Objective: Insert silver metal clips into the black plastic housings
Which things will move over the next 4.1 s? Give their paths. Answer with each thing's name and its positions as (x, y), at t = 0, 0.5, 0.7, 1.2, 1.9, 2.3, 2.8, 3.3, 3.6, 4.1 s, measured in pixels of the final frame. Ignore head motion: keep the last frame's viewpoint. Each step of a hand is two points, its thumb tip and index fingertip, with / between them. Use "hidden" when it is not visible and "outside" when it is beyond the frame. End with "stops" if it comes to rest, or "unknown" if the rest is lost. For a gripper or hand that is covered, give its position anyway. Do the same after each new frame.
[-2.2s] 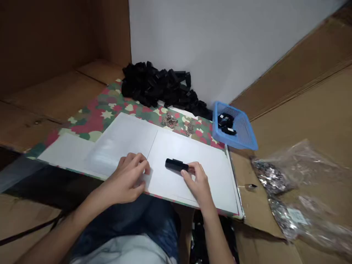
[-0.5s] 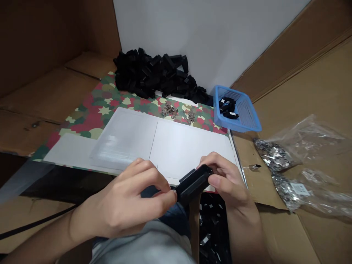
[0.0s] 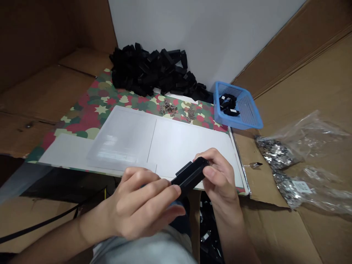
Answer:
black plastic housing: (190, 176) (190, 174) (183, 178) (170, 189) (175, 193) (178, 194) (178, 191) (181, 193) (182, 201) (177, 210)
small metal clip: (171, 182) (169, 176) (163, 180) hidden hidden hidden hidden hidden hidden hidden
left hand: (176, 201)/(178, 192) (168, 193)/(166, 161) (165, 183)/(168, 174) (164, 192)/(176, 184) (166, 193)/(176, 193) (169, 197)/(181, 195) (168, 191)/(178, 184) (165, 188)/(176, 179) (163, 194)/(179, 186) (163, 204)/(172, 202)
right hand: (202, 165)/(198, 166) (208, 177)/(203, 165) (204, 184)/(194, 166) (169, 188)/(172, 186) (173, 193)/(175, 188) (175, 194)/(179, 190) (168, 201)/(170, 185) (177, 181)/(172, 190) (177, 195)/(173, 200) (176, 211)/(182, 213)

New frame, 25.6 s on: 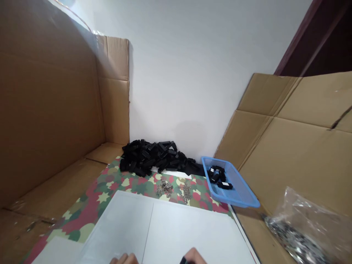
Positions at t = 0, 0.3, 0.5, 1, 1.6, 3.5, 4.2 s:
black plastic housing: (184, 260) (191, 255) (191, 257) (191, 257) outside outside (232, 179)
right hand: (184, 240)/(184, 250) (185, 254)/(187, 258) (186, 255)/(188, 257) (185, 256)/(189, 258) (196, 247)/(177, 261) (174, 253)/outside (227, 177)/(230, 179)

